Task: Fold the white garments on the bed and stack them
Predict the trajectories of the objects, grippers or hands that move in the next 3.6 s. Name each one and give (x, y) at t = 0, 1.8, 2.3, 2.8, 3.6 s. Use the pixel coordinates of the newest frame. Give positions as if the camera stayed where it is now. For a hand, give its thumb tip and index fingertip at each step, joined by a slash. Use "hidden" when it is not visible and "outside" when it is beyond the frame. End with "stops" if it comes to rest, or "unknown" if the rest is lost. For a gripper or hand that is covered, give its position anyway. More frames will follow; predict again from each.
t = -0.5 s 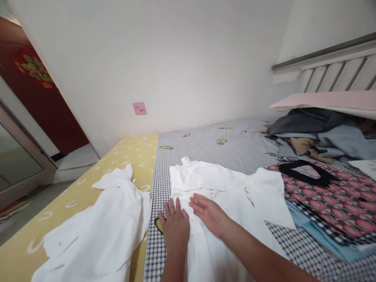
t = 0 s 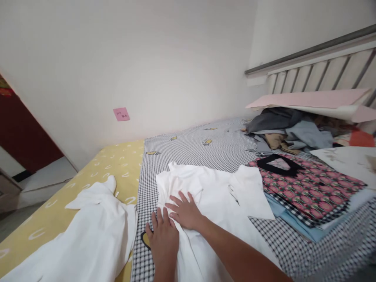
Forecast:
white short-sleeved shirt: (214, 215) (223, 248) (218, 243) (221, 252) (223, 258)
left hand: (167, 220)/(164, 208) outside outside outside outside
right hand: (170, 211)/(166, 203) outside/(274, 279) outside outside outside

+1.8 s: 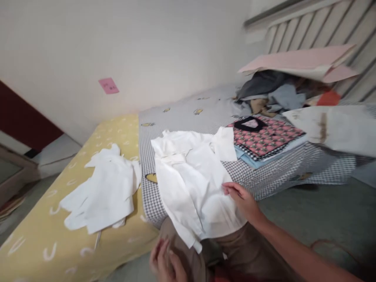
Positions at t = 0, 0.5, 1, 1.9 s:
left hand: (166, 255)/(164, 244) (180, 220)/(174, 217) (180, 220)/(177, 216) (174, 235)/(161, 224)
right hand: (227, 188)/(224, 186) (232, 198)/(232, 198) (229, 195)/(230, 188) (239, 209)/(240, 211)

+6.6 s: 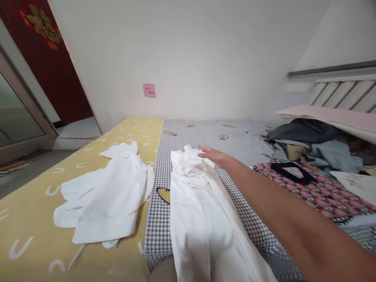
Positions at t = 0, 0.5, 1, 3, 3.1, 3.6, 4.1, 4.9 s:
white short-sleeved shirt: (203, 208) (205, 214) (206, 217) (208, 231) (207, 231) (211, 228) (204, 221) (205, 220)
right hand: (199, 152)/(202, 146) (272, 249)/(266, 249) outside/(251, 262) outside/(257, 281) outside (225, 205)/(222, 198) (212, 187)/(210, 188) (256, 274)/(254, 277)

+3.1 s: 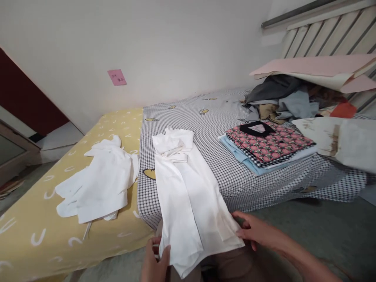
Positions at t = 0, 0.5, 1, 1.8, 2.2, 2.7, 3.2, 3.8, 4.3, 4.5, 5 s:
white short-sleeved shirt: (188, 192) (188, 189) (185, 186) (184, 185) (184, 185) (184, 186) (184, 185) (177, 171) (178, 165) stops
left hand: (165, 242)/(160, 240) (176, 224)/(176, 210) (171, 224)/(173, 214) (174, 224)/(175, 216) (175, 225)/(175, 215) (177, 225)/(178, 216) (157, 229)/(168, 214) (169, 193)/(172, 196) (162, 169)/(166, 171) (162, 170)/(165, 171) (161, 172)/(165, 174)
right hand: (237, 233)/(230, 219) (197, 170)/(196, 165) (188, 159)/(187, 160) (220, 209)/(222, 211) (222, 227)/(222, 230) (237, 210)/(230, 205) (216, 205)/(202, 210) (199, 183)/(198, 186) (193, 162)/(191, 161) (192, 163)/(192, 159) (194, 167)/(193, 163)

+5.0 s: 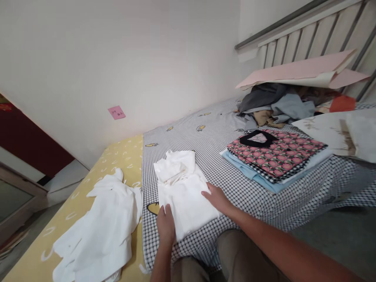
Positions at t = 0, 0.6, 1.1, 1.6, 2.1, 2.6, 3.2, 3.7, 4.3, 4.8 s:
left hand: (168, 206)/(172, 207) (173, 209)/(176, 214) (173, 209)/(175, 214) (172, 210)/(176, 214) (170, 207)/(173, 208) (166, 209)/(164, 205) (164, 210)/(161, 204) (167, 209)/(162, 206) (166, 208)/(168, 200) (169, 211)/(171, 200)
right hand: (202, 193)/(201, 188) (203, 194)/(202, 195) (202, 193)/(202, 194) (202, 188)/(201, 187) (199, 185)/(196, 178) (199, 185)/(198, 182) (200, 184)/(198, 182) (203, 184)/(199, 183) (202, 184)/(198, 183) (217, 167)/(212, 169)

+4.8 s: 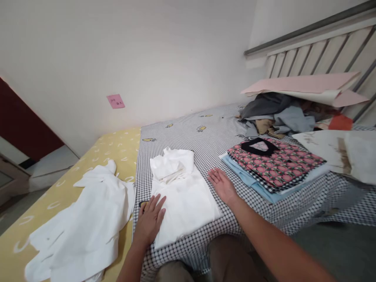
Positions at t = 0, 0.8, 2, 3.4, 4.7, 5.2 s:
left hand: (162, 210)/(165, 198) (162, 209)/(164, 197) (147, 220)/(155, 205) (155, 224)/(165, 201) (150, 197)/(160, 198) (159, 202)/(159, 200)
right hand: (216, 170)/(210, 172) (214, 186)/(203, 182) (209, 193)/(196, 190) (207, 193)/(196, 190) (195, 170)/(187, 182) (200, 178)/(200, 167)

